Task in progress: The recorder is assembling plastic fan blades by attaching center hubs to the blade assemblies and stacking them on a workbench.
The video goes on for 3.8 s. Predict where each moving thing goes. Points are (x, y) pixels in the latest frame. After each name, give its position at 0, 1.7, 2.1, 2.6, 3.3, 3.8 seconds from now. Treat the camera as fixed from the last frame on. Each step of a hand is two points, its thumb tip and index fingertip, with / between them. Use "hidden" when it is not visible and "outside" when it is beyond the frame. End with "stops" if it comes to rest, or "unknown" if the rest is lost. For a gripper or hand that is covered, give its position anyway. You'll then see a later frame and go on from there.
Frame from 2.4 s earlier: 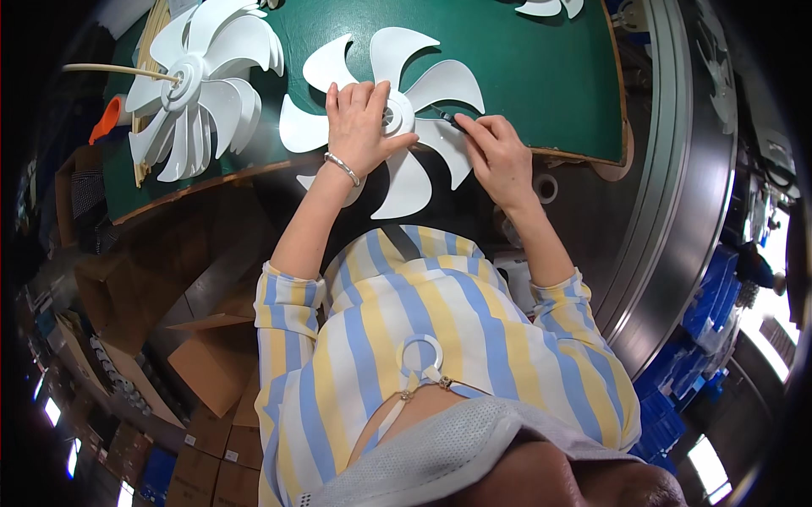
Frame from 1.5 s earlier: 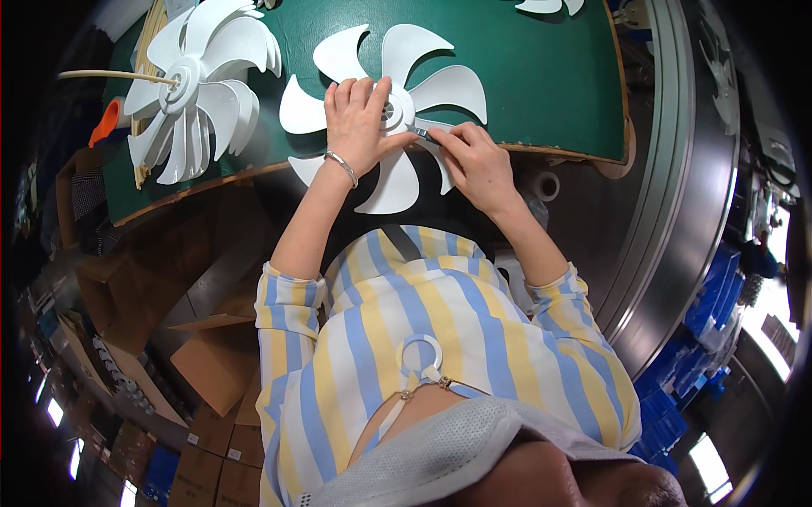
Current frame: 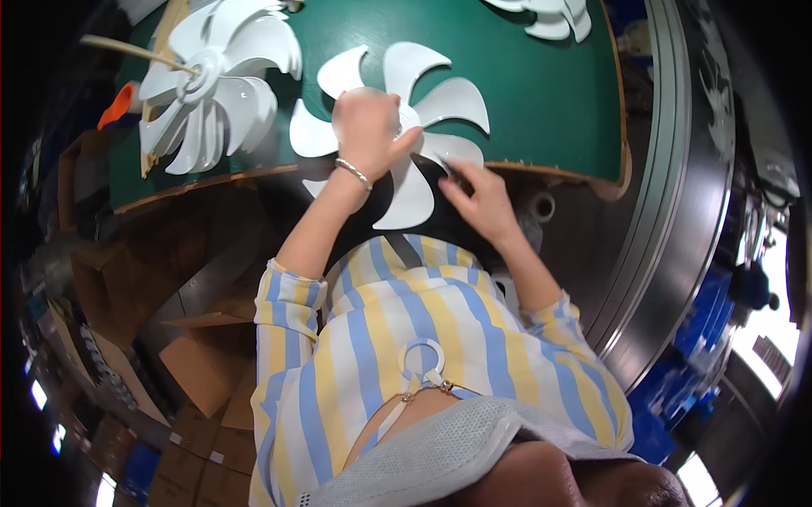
white plastic fan blade: (391, 127) hidden hidden hidden (192, 61) (201, 71)
black-handled trimming knife: (452, 175) hidden hidden hidden (252, 45) (368, 10)

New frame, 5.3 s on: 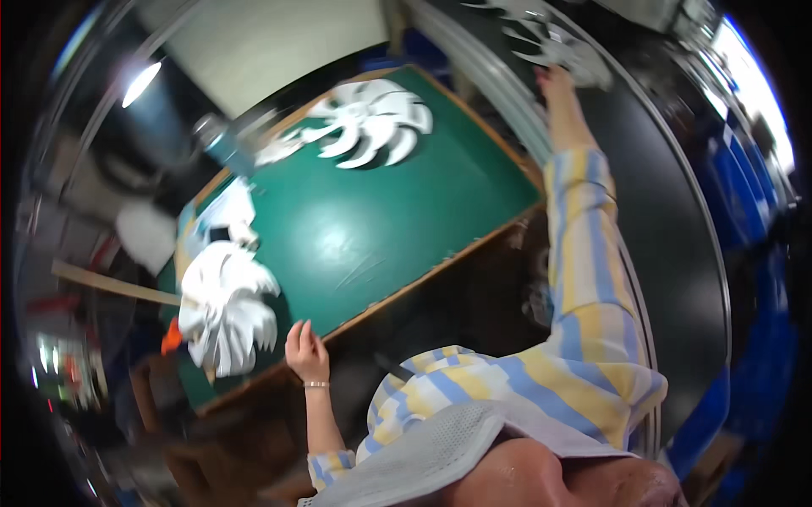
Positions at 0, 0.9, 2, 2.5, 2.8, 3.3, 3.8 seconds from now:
white plastic fan blade: (558, 49) (543, 41) (324, 291) (328, 310) (330, 309) stops
black-handled trimming knife: hidden (575, 116) (408, 256) (390, 279) (378, 290) (375, 300) hidden
left hand: (311, 342)/(308, 330) (320, 322)/(319, 311) (348, 304)/(334, 286) (359, 317)/(337, 287) (365, 311)/(337, 284) (372, 306)/(340, 283) (372, 305)/(342, 284)
right hand: (536, 65)/(534, 66) (582, 86)/(579, 89) (410, 267)/(403, 254) (398, 285)/(385, 274) (392, 294)/(377, 286) (392, 302)/(376, 297) unknown

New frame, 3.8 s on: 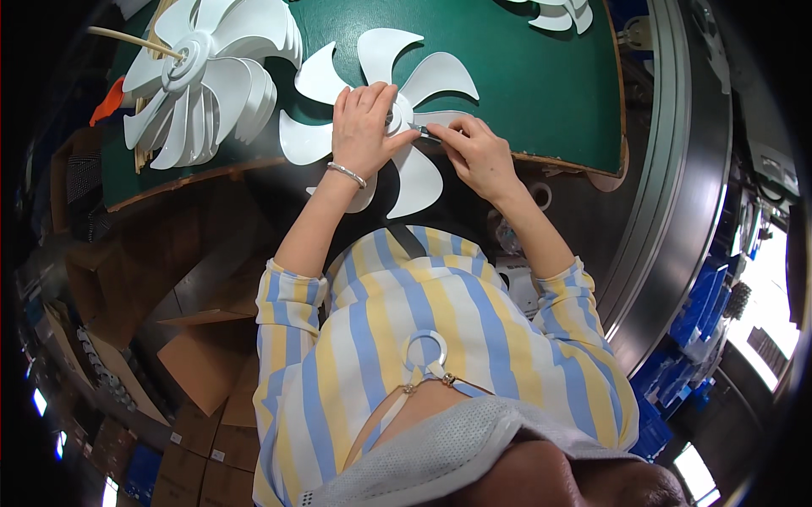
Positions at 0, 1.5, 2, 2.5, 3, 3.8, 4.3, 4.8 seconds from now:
black-handled trimming knife: hidden (424, 134) (434, 119) (424, 134) stops
left hand: (414, 134)/(394, 89) (405, 136)/(380, 86) stops

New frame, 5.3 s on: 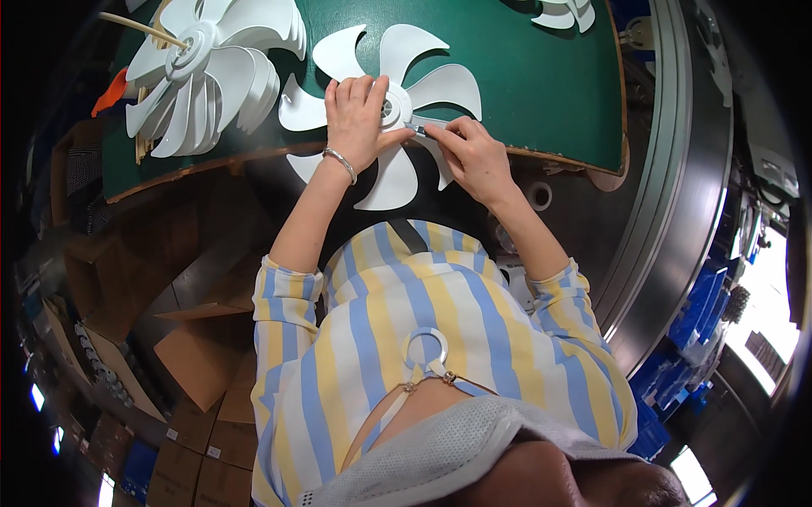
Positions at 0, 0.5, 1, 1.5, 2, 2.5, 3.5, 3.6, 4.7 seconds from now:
white plastic fan blade: (384, 109) (386, 112) (387, 108) (388, 108) (386, 108) (387, 108) (386, 110) (386, 112) outside
black-handled trimming knife: (428, 132) (439, 124) (428, 131) (430, 129) (427, 129) (434, 122) (430, 127) (430, 128) (570, 112)
left hand: (407, 132)/(385, 78) (398, 142)/(397, 83) (411, 134)/(387, 82) (411, 128)/(389, 81) (408, 131)/(387, 81) (408, 131)/(388, 81) (415, 130)/(386, 82) (414, 129)/(385, 82) (381, 46)/(373, 49)
right hand: (442, 147)/(427, 129) (453, 143)/(443, 124) (444, 148)/(431, 128) (443, 144)/(432, 127) (442, 144)/(430, 127) (446, 144)/(435, 123) (447, 143)/(434, 125) (446, 143)/(434, 126) (567, 108)/(561, 78)

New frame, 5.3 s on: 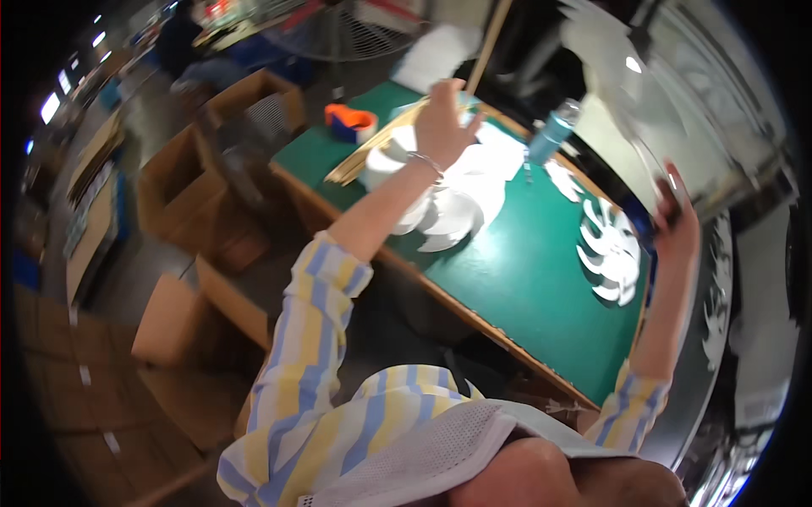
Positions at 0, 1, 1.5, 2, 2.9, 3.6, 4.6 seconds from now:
white plastic fan blade: (622, 86) outside (476, 91) (443, 170) stops
white plastic fan blade: (613, 251) (613, 251) (613, 251) (613, 251) (622, 258) (583, 277) (587, 276)
black-handled trimming knife: (670, 193) (620, 84) (550, 120) (472, 204) (619, 294) (586, 333) (514, 359)
left hand: (479, 119)/(458, 88) (480, 89)/(478, 88) (459, 143)/(451, 129) (405, 230)/(408, 218) (408, 279)/(416, 271) (484, 309)/(496, 297) (514, 319)/(587, 320)
right hand: (672, 184)/(662, 164) (614, 22)/(592, 15) (527, 129)/(520, 116) (461, 207)/(464, 187) (609, 283)/(605, 289) (573, 326)/(572, 327) (504, 361)/(499, 365)

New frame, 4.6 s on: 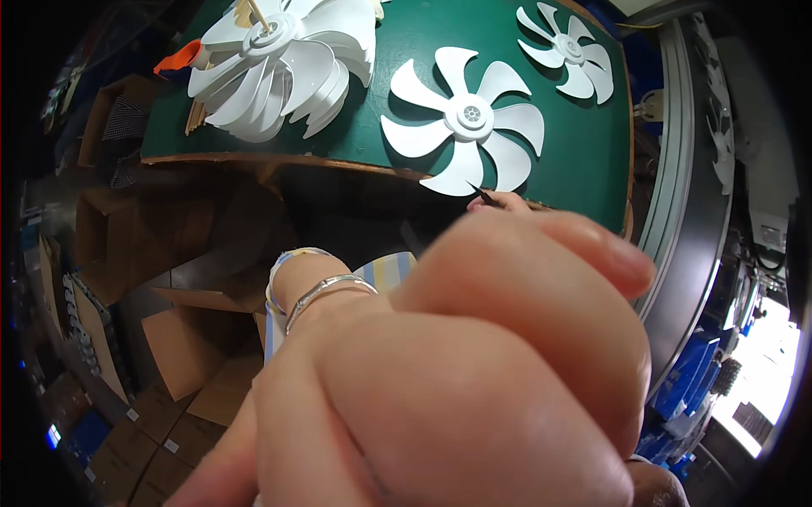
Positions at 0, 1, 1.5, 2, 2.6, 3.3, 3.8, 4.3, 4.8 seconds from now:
white plastic fan blade: (469, 117) (451, 145) stops
black-handled trimming knife: (487, 199) (519, 162) (484, 174) (482, 174) (490, 171) (480, 173) stops
left hand: (188, 472)/(395, 484) (442, 151)/(456, 122) (464, 172)/(454, 119) (466, 171)/(454, 120) (456, 178)/(460, 123) (464, 172)/(454, 124) (458, 176)/(462, 122) (463, 172)/(454, 122) (462, 169)/(455, 122)
right hand: (476, 206)/(472, 211) (519, 172)/(517, 155) (491, 190)/(489, 173) (489, 190)/(487, 173) (497, 188)/(495, 171) (488, 191)/(485, 173) stops

